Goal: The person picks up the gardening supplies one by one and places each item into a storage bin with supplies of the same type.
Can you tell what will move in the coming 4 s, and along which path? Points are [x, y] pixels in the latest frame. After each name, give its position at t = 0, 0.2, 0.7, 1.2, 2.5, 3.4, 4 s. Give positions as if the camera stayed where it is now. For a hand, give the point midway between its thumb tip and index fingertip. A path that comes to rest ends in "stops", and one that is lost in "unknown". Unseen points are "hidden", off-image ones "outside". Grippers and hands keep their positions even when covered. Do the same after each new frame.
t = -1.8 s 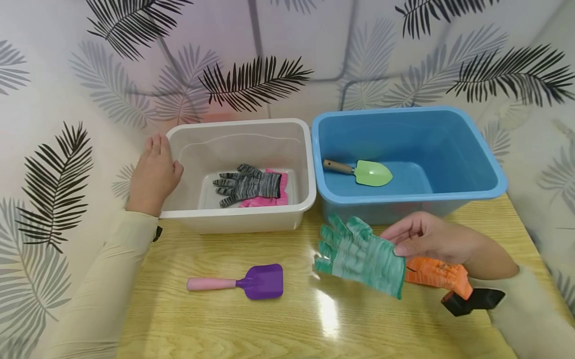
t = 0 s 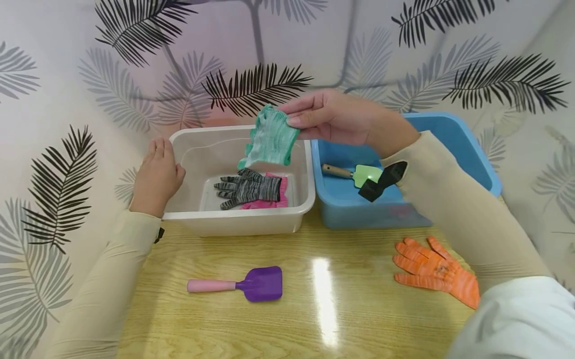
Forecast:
green gardening glove: [271, 139] [258, 140] [231, 148] [220, 161] [220, 193] [231, 195] [238, 197]
right hand: [284, 124] [270, 126] [243, 133] [228, 147] [224, 179] [243, 182] [247, 182]

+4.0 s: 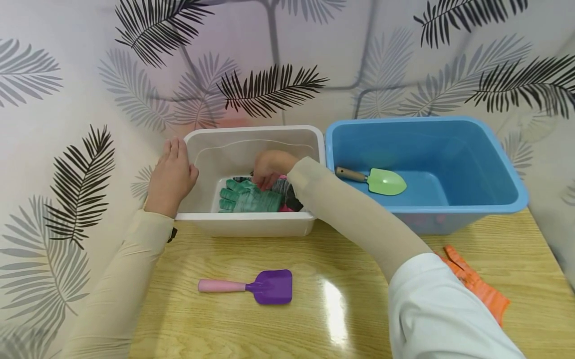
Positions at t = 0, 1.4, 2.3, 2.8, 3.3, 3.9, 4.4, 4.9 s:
right hand: [259, 183] [264, 152] [425, 147] unknown

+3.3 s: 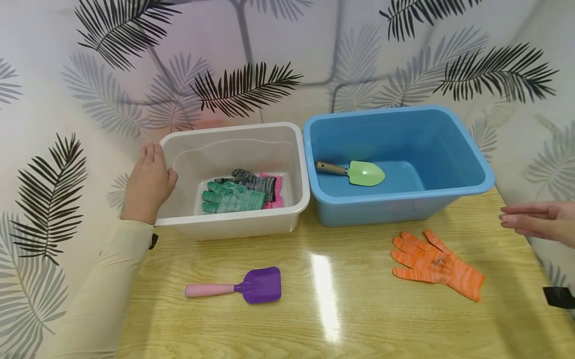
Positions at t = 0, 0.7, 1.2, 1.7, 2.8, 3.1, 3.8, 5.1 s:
orange gardening glove: [437, 265] [437, 265] [437, 265] hidden [410, 253] [405, 253] [384, 254] [310, 155]
right hand: [483, 211] [456, 250] unknown

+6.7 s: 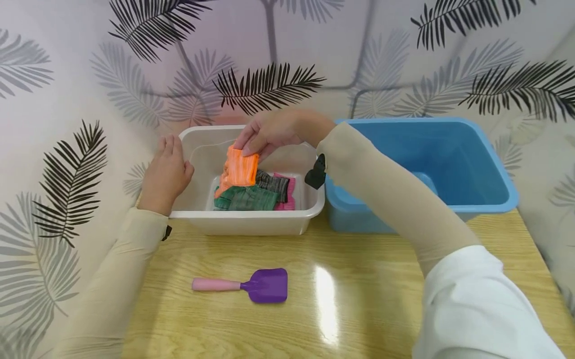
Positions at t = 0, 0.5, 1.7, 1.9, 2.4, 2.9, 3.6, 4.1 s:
orange gardening glove: [238, 171] [230, 179] [252, 203] stops
right hand: [246, 155] [237, 166] [249, 188] [248, 185] [261, 153] [338, 118] [454, 107] [481, 128]

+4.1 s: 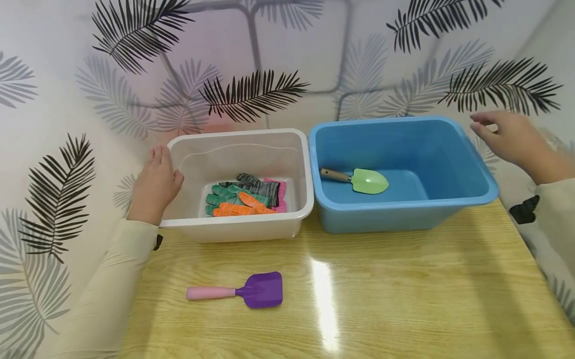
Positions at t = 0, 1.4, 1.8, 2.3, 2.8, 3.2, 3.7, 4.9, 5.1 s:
left hand: [182, 160] [181, 160] [180, 153] [198, 185] [230, 254] [239, 273] [237, 285] [242, 284] [244, 286]
right hand: [458, 125] [458, 134] [457, 134] [458, 135] [459, 135] [458, 136] [456, 139] stops

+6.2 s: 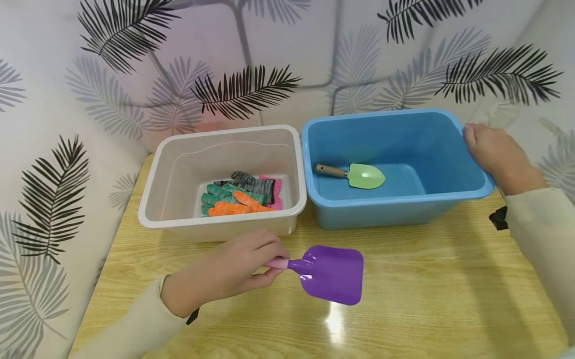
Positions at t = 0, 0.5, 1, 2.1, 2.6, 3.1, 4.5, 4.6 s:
purple shovel with pink handle: [310, 269] [354, 206] [385, 159] [393, 153] [385, 169] [370, 182] [362, 189] [362, 189]
left hand: [285, 258] [320, 201] [352, 160] [372, 155] [364, 170] [356, 176] stops

